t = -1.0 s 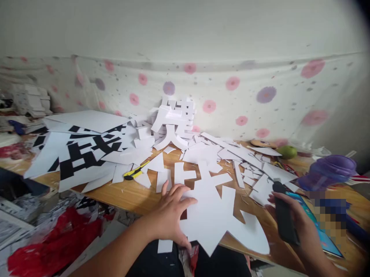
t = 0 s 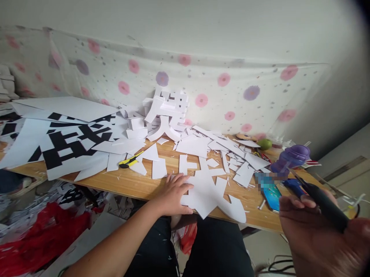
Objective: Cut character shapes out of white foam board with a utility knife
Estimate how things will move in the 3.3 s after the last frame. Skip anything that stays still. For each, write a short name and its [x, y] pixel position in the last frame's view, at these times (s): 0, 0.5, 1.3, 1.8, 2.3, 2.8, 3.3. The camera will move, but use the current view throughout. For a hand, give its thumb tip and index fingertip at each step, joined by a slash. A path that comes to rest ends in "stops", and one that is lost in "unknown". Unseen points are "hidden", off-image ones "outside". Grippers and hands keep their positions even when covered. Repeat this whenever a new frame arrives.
black utility knife: [327, 205] [321, 221] [345, 229] [360, 233] outside [334, 238] [271, 197]
left hand: [192, 216]/[195, 188] [191, 211]/[194, 188] [191, 211]/[193, 188] [191, 204]/[192, 186] [190, 197]/[192, 184] [187, 194]/[192, 185] [212, 218]/[215, 210]
right hand: [366, 212]/[328, 196] [328, 207]/[301, 193] unknown

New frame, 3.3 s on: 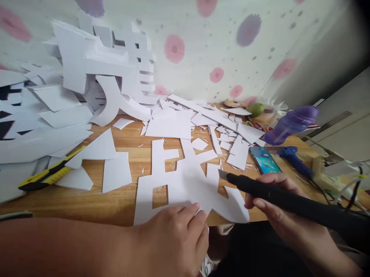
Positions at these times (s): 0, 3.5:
black utility knife: [301, 206] [220, 201]
right hand: [254, 201]/[259, 183] [206, 196]/[202, 175]

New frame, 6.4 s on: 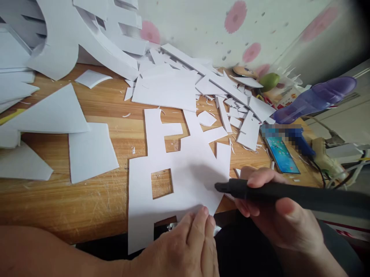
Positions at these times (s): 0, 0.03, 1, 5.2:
black utility knife: [295, 196] [294, 192] [246, 155] [282, 154]
right hand: [285, 203]/[257, 186] [275, 197]/[253, 184] [221, 175]/[221, 172] [293, 158]/[249, 145]

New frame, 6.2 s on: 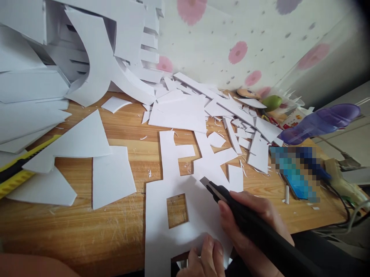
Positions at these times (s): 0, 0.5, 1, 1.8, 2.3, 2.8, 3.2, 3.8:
white foam character cutout: hidden hidden [200, 198] [202, 198] [204, 197] [206, 196] [206, 192] [206, 193]
black utility knife: [260, 232] [258, 233] [255, 247] [263, 273] outside outside outside outside
right hand: [221, 203]/[231, 197] [220, 202]/[228, 197] [219, 208]/[225, 205] [226, 227]/[232, 223] [231, 244]/[238, 241] [250, 276]/outside outside [274, 266]/[280, 255]

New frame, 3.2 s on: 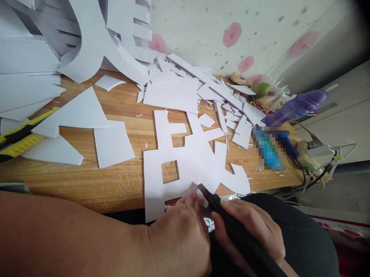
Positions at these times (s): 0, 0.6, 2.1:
black utility knife: [238, 235] [285, 212] [252, 206]
left hand: [204, 243]/[205, 219] [203, 235]/[205, 213] [200, 214]/[206, 208]
right hand: [221, 210]/[222, 208] [234, 194]/[239, 186] [225, 195]/[223, 188]

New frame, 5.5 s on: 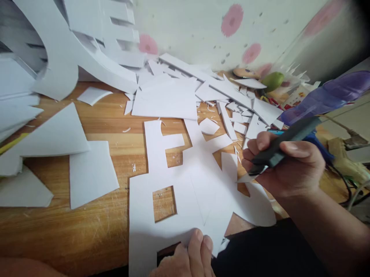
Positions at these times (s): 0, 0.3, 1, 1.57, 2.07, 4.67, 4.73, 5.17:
white foam character cutout: hidden [195, 186] [198, 181] stops
black utility knife: [282, 145] [301, 142] [224, 120] [222, 118] [215, 116] [252, 97] [263, 95] [319, 175]
right hand: [287, 148]/[271, 153] [312, 135]/[281, 139] [200, 137]/[206, 140] [195, 140]/[202, 142] [193, 138]/[202, 140] [225, 105]/[231, 115] [243, 97]/[238, 107] [247, 160]/[261, 165]

